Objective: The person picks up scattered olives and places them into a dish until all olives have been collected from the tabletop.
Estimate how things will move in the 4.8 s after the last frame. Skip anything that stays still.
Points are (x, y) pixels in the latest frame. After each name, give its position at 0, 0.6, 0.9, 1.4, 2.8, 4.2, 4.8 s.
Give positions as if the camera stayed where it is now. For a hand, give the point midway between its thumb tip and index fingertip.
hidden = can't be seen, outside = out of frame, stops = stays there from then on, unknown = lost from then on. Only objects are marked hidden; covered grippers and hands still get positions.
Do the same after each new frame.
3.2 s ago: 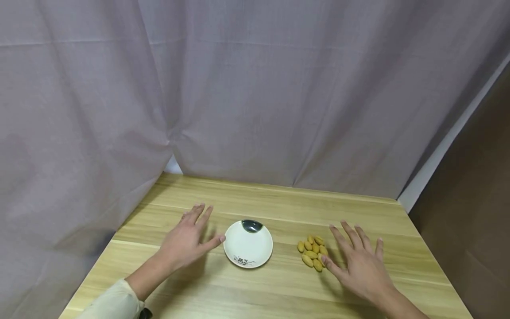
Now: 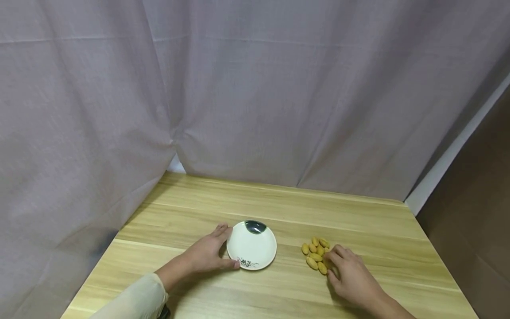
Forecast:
yellow-brown olive: hidden hidden hidden hidden (293, 249) (265, 246) (261, 249)
right hand: (333, 266) (333, 264) (332, 263) (335, 260) (300, 247) (271, 243) (269, 249)

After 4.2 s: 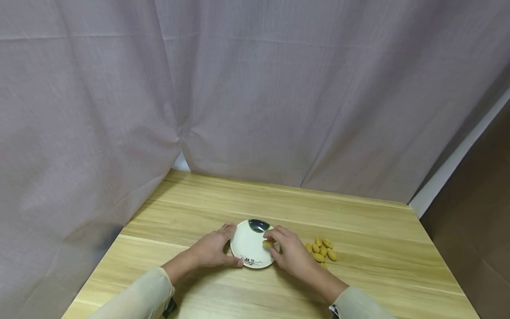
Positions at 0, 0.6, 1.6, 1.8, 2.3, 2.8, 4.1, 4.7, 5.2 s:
yellow-brown olive: (314, 263) (314, 263) hidden hidden hidden hidden (311, 263) (307, 261) (300, 254)
right hand: (275, 242) (272, 248) (290, 245) (298, 247) (311, 249) (316, 252) (312, 264) (311, 264) (305, 252)

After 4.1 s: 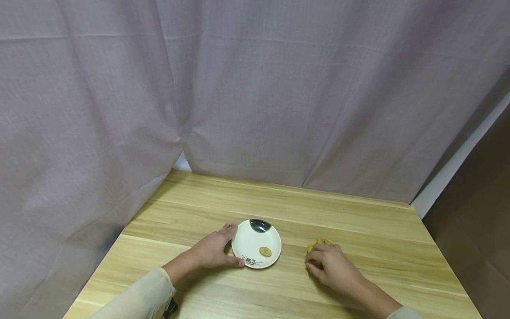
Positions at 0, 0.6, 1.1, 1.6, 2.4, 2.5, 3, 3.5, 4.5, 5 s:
yellow-brown olive: (312, 263) (309, 262) (302, 255) (295, 248) (282, 243) (281, 243) (274, 245) stops
right hand: (313, 264) (312, 264) (307, 253) (297, 245) (285, 240) (283, 241) (277, 241) (274, 241) (275, 242) (285, 241)

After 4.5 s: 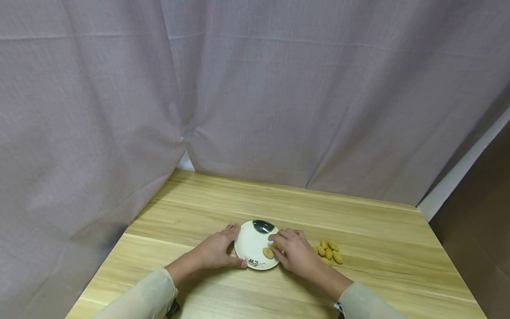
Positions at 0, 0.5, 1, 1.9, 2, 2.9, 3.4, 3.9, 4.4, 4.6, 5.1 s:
yellow-brown olive: (316, 249) (316, 249) (316, 249) (316, 249) (316, 249) (309, 248) (309, 248) (303, 247) (296, 245) (293, 244) (284, 243)
right hand: (278, 244) (288, 242) (299, 242) (314, 245) (314, 246) (314, 250) (311, 247) (305, 244) (297, 243) (295, 243) (286, 243)

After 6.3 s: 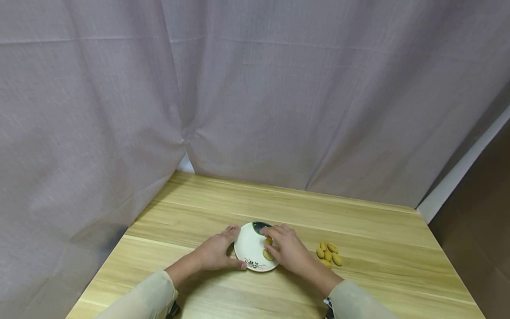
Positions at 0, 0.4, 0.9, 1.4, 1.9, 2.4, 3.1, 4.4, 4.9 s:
right hand: (271, 238) (271, 238) (272, 240) (275, 238) (285, 240) (299, 245) (321, 252) (324, 261) (321, 253)

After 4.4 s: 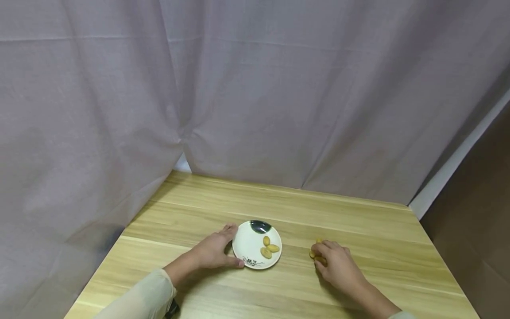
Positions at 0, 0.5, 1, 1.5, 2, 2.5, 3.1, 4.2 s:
yellow-brown olive: (320, 260) (316, 253) (310, 248) (305, 247) (299, 246) (292, 245) (283, 245) (266, 241)
right hand: (321, 258) (318, 250) (311, 243) (306, 242) (299, 242) (294, 242) (286, 240) (268, 238)

